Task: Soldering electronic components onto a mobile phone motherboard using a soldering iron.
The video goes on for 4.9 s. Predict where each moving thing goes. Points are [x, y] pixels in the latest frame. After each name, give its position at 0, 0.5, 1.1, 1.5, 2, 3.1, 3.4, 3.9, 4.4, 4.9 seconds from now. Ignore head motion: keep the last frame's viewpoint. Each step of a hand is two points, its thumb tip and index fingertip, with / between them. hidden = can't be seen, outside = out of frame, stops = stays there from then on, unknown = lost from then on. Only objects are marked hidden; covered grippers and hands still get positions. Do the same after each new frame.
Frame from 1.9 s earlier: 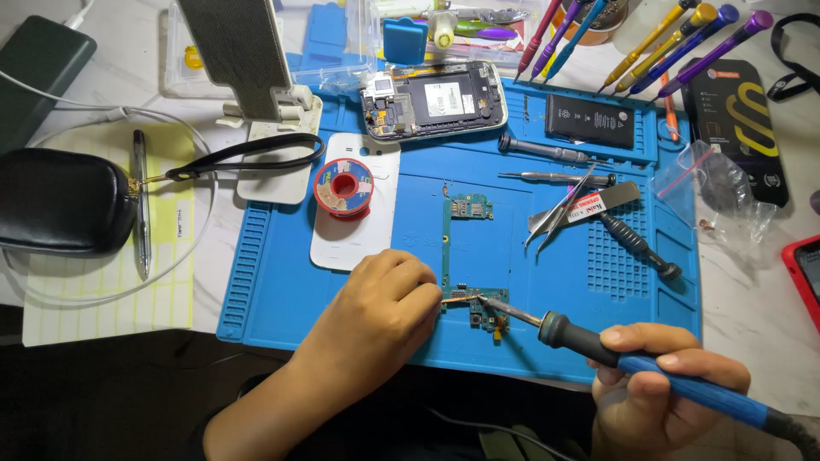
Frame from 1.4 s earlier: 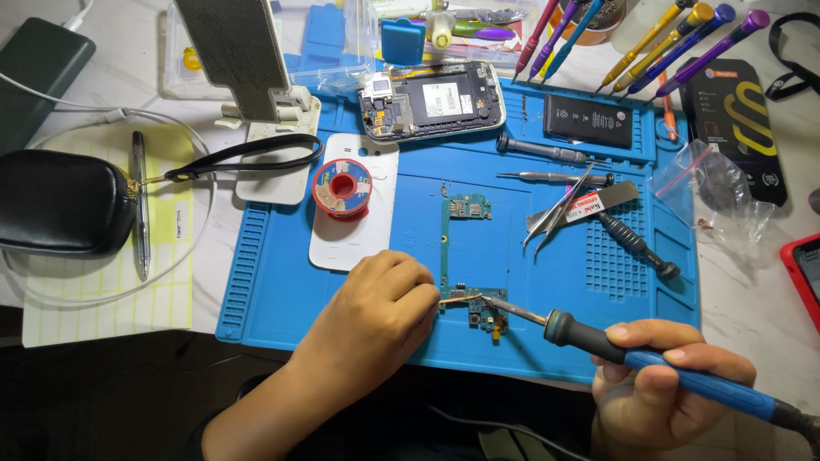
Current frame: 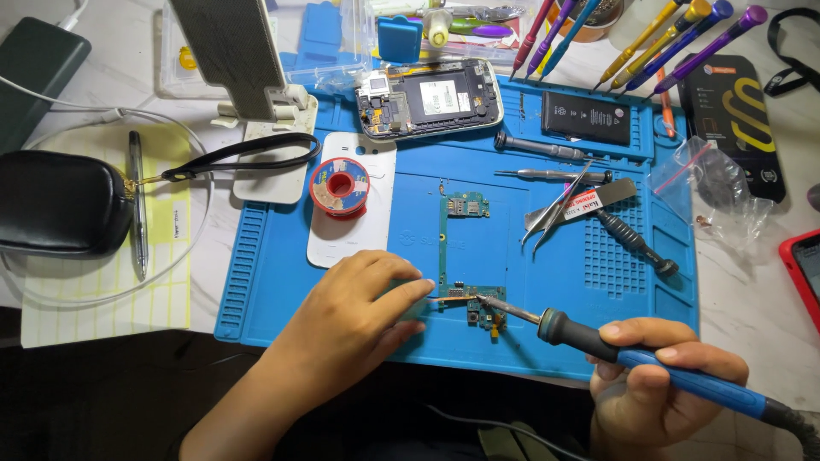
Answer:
soldering iron with blue and black handle: [625, 355] [629, 358] [632, 365] [632, 362] [632, 369] [617, 362] [628, 368] [630, 366] [614, 368] [625, 363]
short piece of solder wire: [452, 298] [453, 292] [450, 297] [452, 299] [455, 304] [471, 298] stops
left hand: [420, 322]/[426, 288] [414, 313]/[431, 298] [415, 337]/[435, 319] [418, 330]/[427, 323] [434, 326]/[435, 331] [458, 324]/[456, 326] [457, 322]/[455, 324] [448, 319]/[449, 320] stops
right hand: [655, 367]/[672, 353] [656, 378]/[678, 359] [665, 385]/[681, 363] [668, 381]/[683, 363] [669, 390]/[684, 371] [644, 381]/[663, 366] [659, 384]/[677, 371] [662, 382]/[676, 367] [643, 391]/[663, 375] [649, 377]/[667, 364]

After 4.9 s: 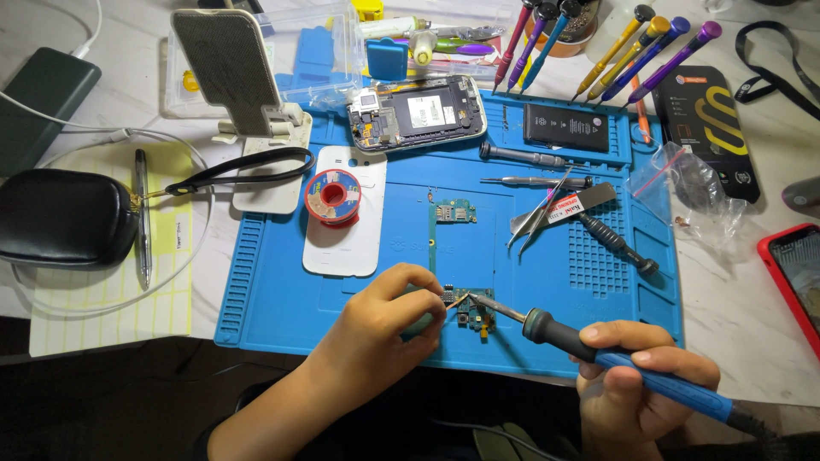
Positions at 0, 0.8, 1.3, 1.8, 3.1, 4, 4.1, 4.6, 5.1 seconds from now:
soldering iron with blue and black handle: [605, 357] [596, 362] [600, 354] [591, 364] [591, 366] [591, 362] [590, 362] [590, 362] [601, 372]
left hand: [435, 321]/[436, 318] [433, 321]/[435, 318] [431, 319]/[434, 319] [431, 316]/[433, 316] [439, 302]/[434, 300] [434, 304]/[432, 301] [434, 305]/[432, 302] [436, 306]/[431, 304] [434, 313]/[433, 310]
right hand: [626, 369]/[645, 356] [622, 379]/[644, 365] [624, 368]/[644, 353] [616, 381]/[639, 364] [613, 386]/[634, 369] [614, 383]/[635, 365] [613, 381]/[635, 365] [612, 379]/[635, 363] [634, 394]/[646, 373]

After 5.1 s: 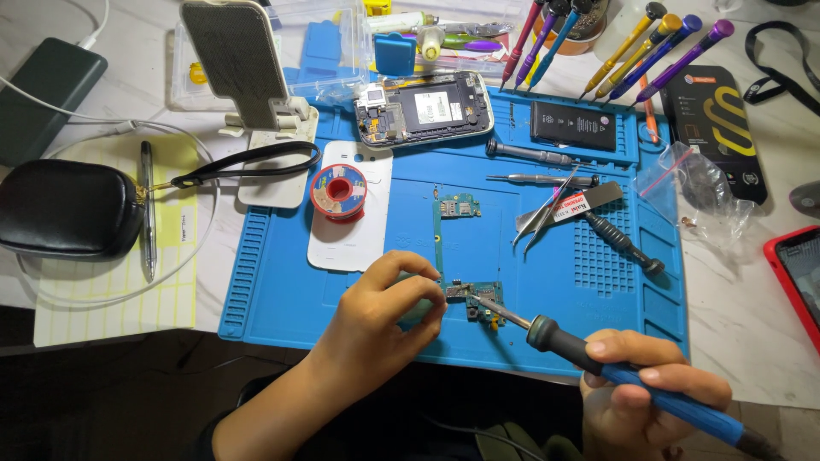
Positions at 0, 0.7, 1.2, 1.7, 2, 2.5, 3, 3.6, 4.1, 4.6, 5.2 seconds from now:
soldering iron with blue and black handle: [606, 370] [594, 366] [591, 364] [592, 368] [590, 368] [590, 369] [602, 368] [594, 369] [603, 363] [595, 372] [593, 367]
right hand: [639, 392]/[651, 372] [620, 387]/[640, 369] [616, 388]/[636, 367] [620, 393]/[640, 372] [619, 390]/[635, 370] [617, 388]/[637, 370] [632, 392]/[649, 375] [621, 390]/[640, 370] [623, 378]/[649, 368] [619, 392]/[641, 372] [617, 387]/[638, 370]

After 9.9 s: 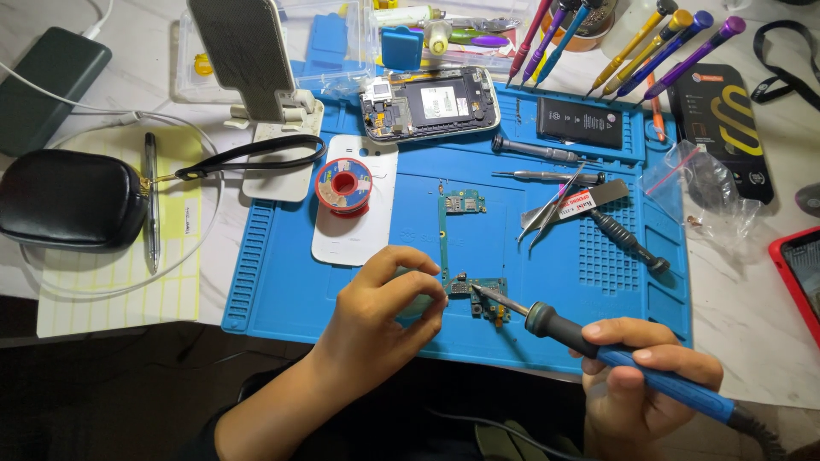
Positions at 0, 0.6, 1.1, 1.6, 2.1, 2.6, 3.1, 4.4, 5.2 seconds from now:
soldering iron with blue and black handle: [602, 353] [643, 377] [620, 359] [571, 350] [630, 342] [600, 277] [583, 290] [577, 294] [576, 298]
short piece of solder wire: [455, 282] [450, 283] [445, 265] [458, 238] [458, 241] [458, 245] [458, 248] [464, 265] [460, 266]
left hand: [440, 302]/[439, 299] [435, 303]/[435, 303] [432, 284]/[431, 290] [441, 269]/[445, 265] [436, 264]/[441, 265] [449, 217]/[442, 214] [440, 254]/[452, 243] [441, 273]/[451, 264] [443, 270]/[449, 261]
right hand: [627, 368]/[649, 354] [677, 390]/[695, 381] [660, 388]/[676, 393] [619, 399]/[600, 344] [740, 358]/[656, 342] [676, 284]/[673, 278] [634, 304]/[631, 291] [635, 315]/[633, 297] [637, 317]/[636, 305]

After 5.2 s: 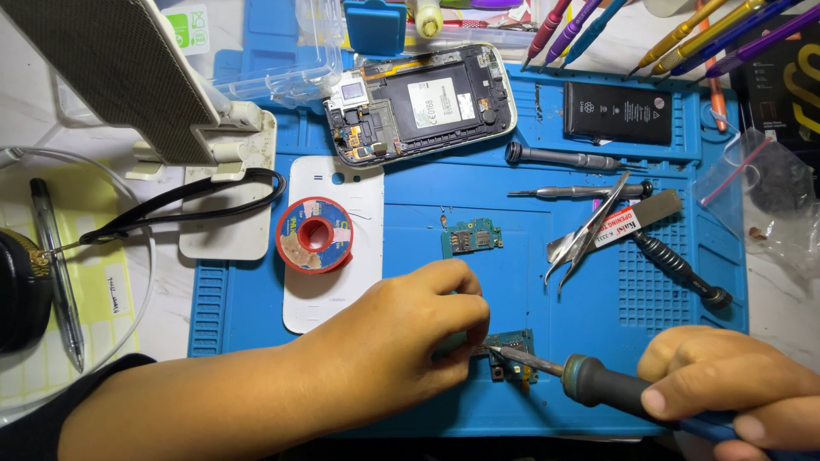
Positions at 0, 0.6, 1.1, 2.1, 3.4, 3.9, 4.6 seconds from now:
right hand: [733, 437]/[738, 431] [730, 439]/[731, 427] [742, 439]/[719, 429] [719, 446]/[731, 433] [728, 444]/[726, 427] [733, 423]/[655, 406] [741, 421]/[652, 400]

